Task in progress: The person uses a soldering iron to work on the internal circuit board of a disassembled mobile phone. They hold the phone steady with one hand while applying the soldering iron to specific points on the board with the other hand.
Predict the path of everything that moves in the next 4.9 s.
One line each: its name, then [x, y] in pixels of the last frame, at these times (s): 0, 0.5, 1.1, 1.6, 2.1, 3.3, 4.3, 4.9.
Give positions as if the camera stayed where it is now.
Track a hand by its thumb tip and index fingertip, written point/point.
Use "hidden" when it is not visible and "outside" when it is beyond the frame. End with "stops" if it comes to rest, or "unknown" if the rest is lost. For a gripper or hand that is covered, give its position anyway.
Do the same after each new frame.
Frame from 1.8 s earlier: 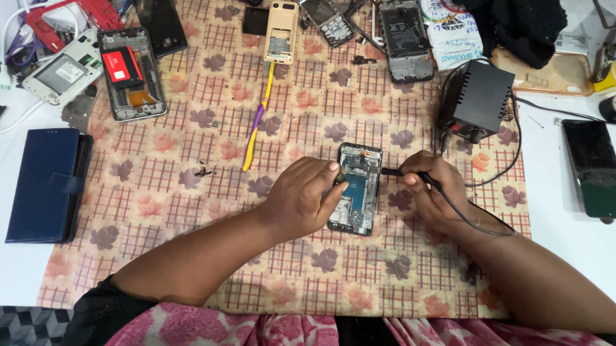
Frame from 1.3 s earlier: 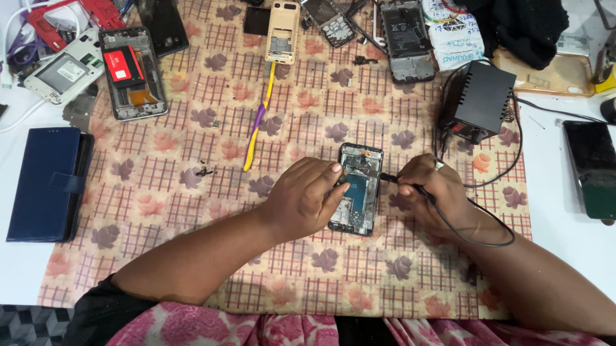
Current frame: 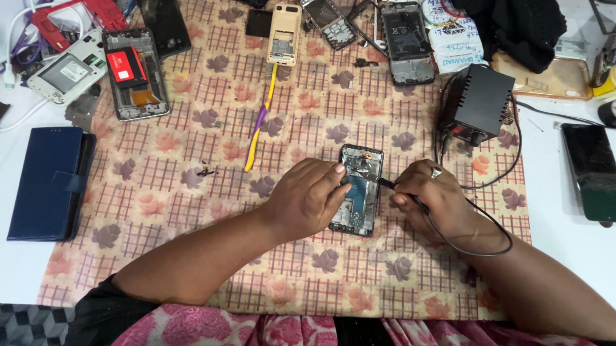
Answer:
black corded soldering iron: [398, 187] [404, 177] [404, 179] [402, 182] [412, 171] [401, 188] [417, 168] [405, 189]
right hand: [395, 196]/[405, 193] [407, 181]/[415, 175] [406, 179]/[415, 177] [399, 184]/[408, 184] [421, 171]/[424, 164] [400, 196]/[415, 198] [428, 164]/[427, 163] [400, 193]/[415, 200]

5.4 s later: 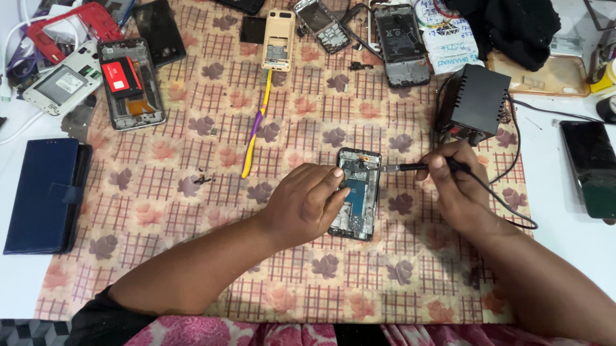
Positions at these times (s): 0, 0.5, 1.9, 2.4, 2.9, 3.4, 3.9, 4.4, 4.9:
black corded soldering iron: [421, 166] [413, 171] [422, 166] [413, 172] [411, 173] [409, 175] [407, 176] [407, 178] [401, 186]
right hand: [438, 161]/[435, 161] [421, 167]/[423, 168] [437, 161]/[435, 163] [422, 167]/[424, 167] [418, 171]/[421, 168] [417, 174]/[421, 170] [414, 176]/[418, 171] [410, 175]/[417, 173] [402, 186]/[412, 186]

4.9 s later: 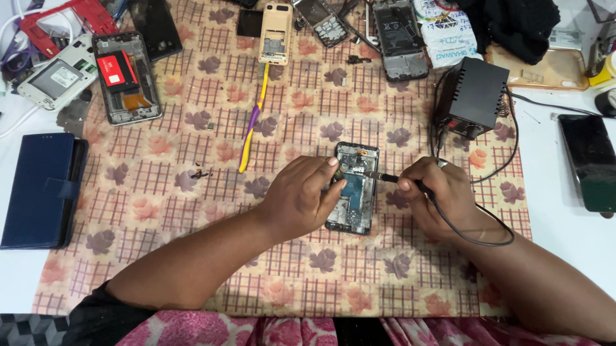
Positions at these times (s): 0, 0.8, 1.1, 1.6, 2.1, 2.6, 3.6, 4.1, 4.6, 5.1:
black corded soldering iron: [400, 181] [405, 168] [404, 169] [394, 184] [398, 182] [400, 182] [408, 176] [407, 175] [403, 180] [422, 164]
right hand: [401, 181]/[412, 181] [411, 168]/[417, 163] [411, 169]/[416, 166] [392, 192]/[401, 190] [394, 186]/[404, 184] [396, 185]/[406, 182] [413, 178]/[416, 171] [412, 175]/[417, 170] [403, 182]/[411, 180] [436, 160]/[436, 160]

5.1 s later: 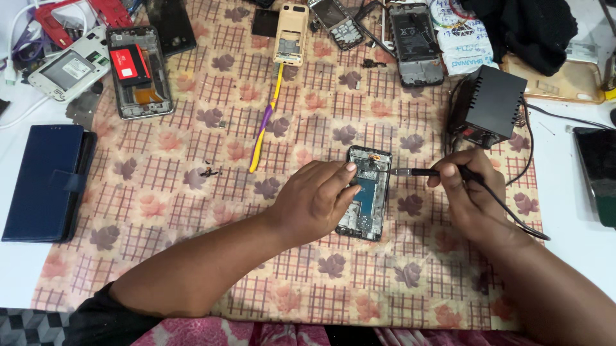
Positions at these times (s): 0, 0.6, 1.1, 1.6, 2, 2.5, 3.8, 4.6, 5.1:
black corded soldering iron: [433, 172] [431, 175] [434, 174] [436, 171] [432, 175] [430, 176] [422, 189] [436, 171] [432, 173]
left hand: [358, 191]/[350, 169] [355, 192]/[348, 170] [356, 192]/[348, 167] [358, 195]/[352, 172] [356, 196]/[352, 178] [361, 196]/[357, 180] [361, 192]/[355, 174] stops
right hand: [447, 169]/[447, 169] [443, 170]/[442, 169] [451, 169]/[446, 170] [453, 163]/[447, 167] [445, 168]/[443, 172] [443, 169]/[441, 173] [428, 189]/[430, 189] [450, 164]/[448, 168] [446, 167]/[444, 169]

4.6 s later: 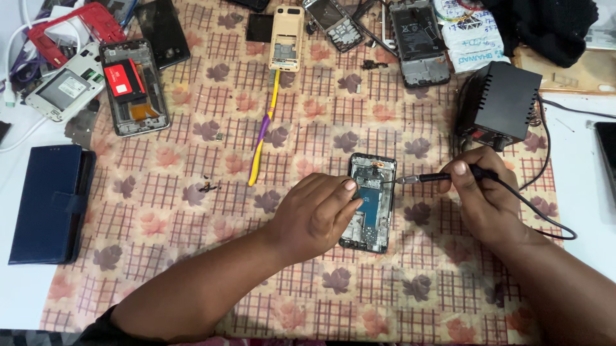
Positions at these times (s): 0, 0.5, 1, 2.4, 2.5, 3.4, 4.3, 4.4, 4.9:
black corded soldering iron: [444, 176] [439, 178] [438, 182] [439, 183] [439, 182] [436, 187] stops
left hand: [360, 203]/[350, 188] [361, 203]/[351, 189] [360, 204]/[350, 190] [362, 204]/[351, 189] [361, 204]/[351, 189] [362, 205]/[352, 188] [368, 211]/[360, 192] [369, 210]/[362, 196] [367, 211]/[362, 197]
right hand: [458, 168]/[457, 172] [453, 172]/[453, 173] [449, 175]/[449, 177] [452, 176]/[451, 177] [450, 176]/[450, 177] [447, 186]/[449, 180] stops

